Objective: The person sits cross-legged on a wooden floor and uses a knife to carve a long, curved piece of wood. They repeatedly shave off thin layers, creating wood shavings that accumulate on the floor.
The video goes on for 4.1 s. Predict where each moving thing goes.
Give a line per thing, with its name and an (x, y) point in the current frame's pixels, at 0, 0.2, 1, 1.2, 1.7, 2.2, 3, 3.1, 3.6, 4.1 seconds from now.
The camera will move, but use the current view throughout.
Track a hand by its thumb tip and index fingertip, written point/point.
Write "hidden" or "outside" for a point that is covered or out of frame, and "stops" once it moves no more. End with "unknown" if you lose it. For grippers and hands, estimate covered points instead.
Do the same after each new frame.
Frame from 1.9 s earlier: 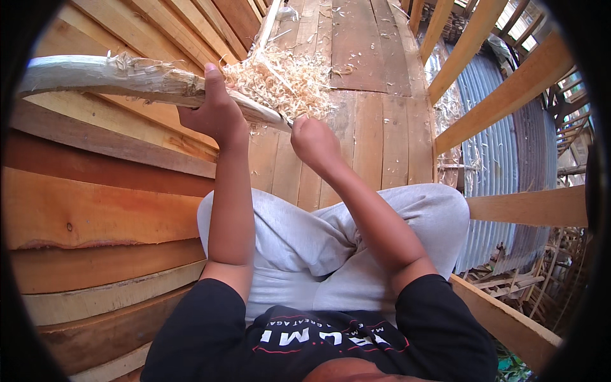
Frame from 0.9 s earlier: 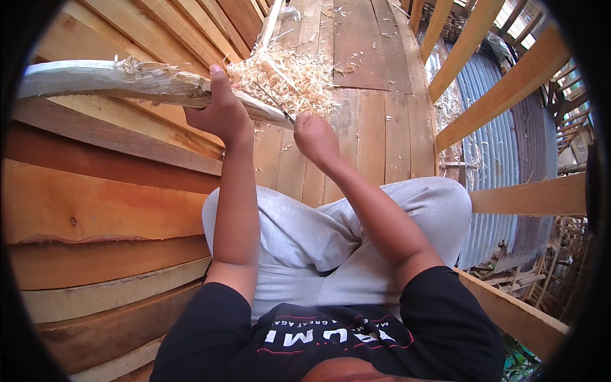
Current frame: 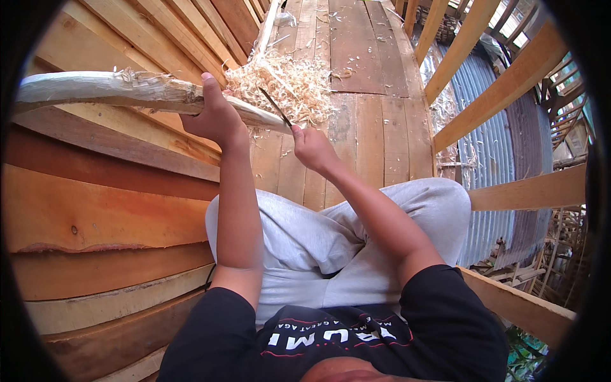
long curved wooden stick: (181, 95) (169, 104) (176, 101) (179, 99) (190, 95) (193, 95) (192, 99) (192, 100) (176, 111) (153, 119)
dark-handled carving knife: (284, 117) (279, 121) (292, 114) (298, 118) (291, 115) (286, 111) (295, 127) (297, 124) (337, 79) (325, 92)
left hand: (204, 79)/(187, 82) (193, 83)/(181, 90) (204, 97)/(202, 87) (210, 95)/(205, 84) (221, 94)/(215, 79) (225, 94)/(217, 81) (225, 92)/(217, 85) (227, 93)/(219, 85) (204, 99)/(192, 88) (184, 107)/(173, 93)
right hand: (291, 130)/(295, 147) (291, 132)/(295, 148) (300, 125)/(304, 139) (307, 128)/(310, 142) (302, 120)/(301, 134) (291, 120)/(306, 144) (295, 123)/(311, 139) (300, 119)/(316, 136) (337, 85)/(350, 108) (317, 102)/(336, 120)

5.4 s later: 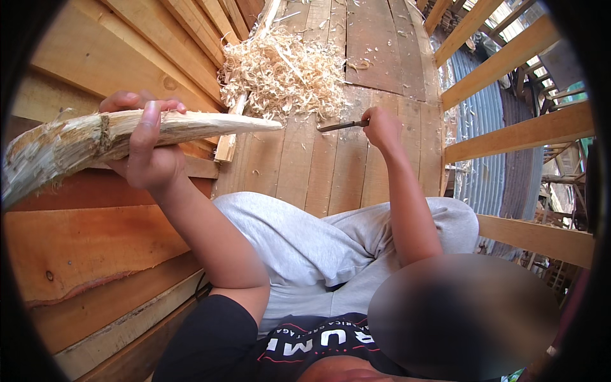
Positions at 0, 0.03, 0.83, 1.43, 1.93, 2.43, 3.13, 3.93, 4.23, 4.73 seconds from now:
long curved wooden stick: (107, 135) (106, 136) (92, 145) (91, 142) (107, 126) (171, 79) (173, 72) (171, 63) (178, 63) (183, 63)
dark-handled carving knife: (347, 125) (347, 123) (295, 177) (317, 147) (338, 120) (294, 130) (282, 123) (286, 118) (288, 115) (304, 136)
left hand: (146, 111)/(134, 89) (144, 112)/(133, 90) (129, 120)/(118, 105) (127, 117)/(117, 104) (145, 103)/(135, 93) (218, 68)/(196, 63) (223, 54)/(204, 55) (216, 50)/(195, 49) (225, 48)/(198, 48) (229, 49)/(207, 49)
right hand: (367, 135)/(364, 125) (367, 136)/(363, 127) (315, 172)/(310, 165) (338, 149)/(333, 141) (353, 125)/(355, 124) (300, 136)/(304, 153) (290, 129)/(293, 146) (294, 130)/(296, 147) (296, 128)/(297, 144) (306, 140)/(308, 152)

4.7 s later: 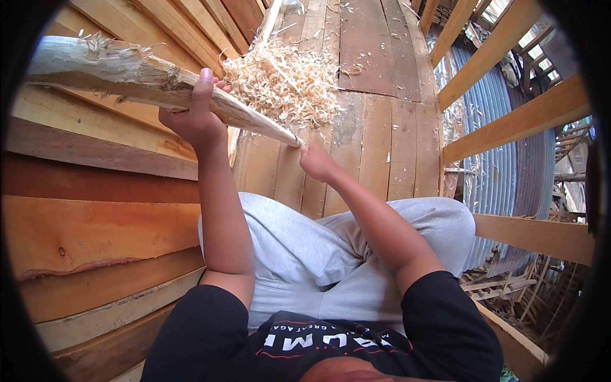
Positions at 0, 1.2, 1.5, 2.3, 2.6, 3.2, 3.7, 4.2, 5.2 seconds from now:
long curved wooden stick: (172, 85) (190, 68) (205, 56) (145, 114) (142, 133) (153, 136) (155, 134) (174, 112) (169, 84)
dark-handled carving knife: (299, 142) (308, 146) (309, 148) (310, 152) (302, 143) (274, 136) (264, 136) (296, 142) (270, 116)
left hand: (206, 70)/(192, 71) (238, 70)/(225, 68) (252, 64)/(239, 56) (185, 99)/(172, 100) (180, 117)/(168, 119) (181, 119)/(172, 123) (187, 116)/(177, 121) (207, 96)/(192, 97) (208, 74)/(189, 69)
right hand: (300, 146)/(304, 157) (309, 151)/(314, 164) (313, 151)/(319, 164) (313, 155)/(323, 170) (305, 147)/(309, 158) (288, 136)/(292, 157) (280, 136)/(286, 158) (306, 140)/(309, 155) (277, 129)/(280, 146)

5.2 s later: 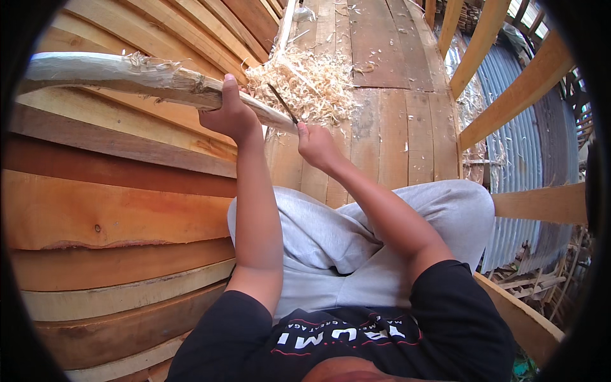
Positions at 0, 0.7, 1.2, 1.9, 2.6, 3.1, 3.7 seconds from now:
long curved wooden stick: (199, 90) (208, 80) (207, 70) (209, 59) (203, 80) (174, 120) (173, 125)
dark-handled carving knife: (291, 115) (295, 121) (294, 112) (281, 100) (323, 142) (313, 136) (288, 136)
left hand: (231, 79)/(215, 77) (241, 71)/(222, 69) (238, 62)/(225, 60) (241, 54)/(231, 55) (238, 76)/(230, 77) (201, 108)/(201, 111) (198, 109)/(200, 114)
right hand: (298, 126)/(303, 142) (299, 125)/(307, 137) (303, 125)/(310, 138) (299, 115)/(305, 132) (321, 143)/(326, 155) (316, 144)/(321, 156) (297, 141)/(307, 153)

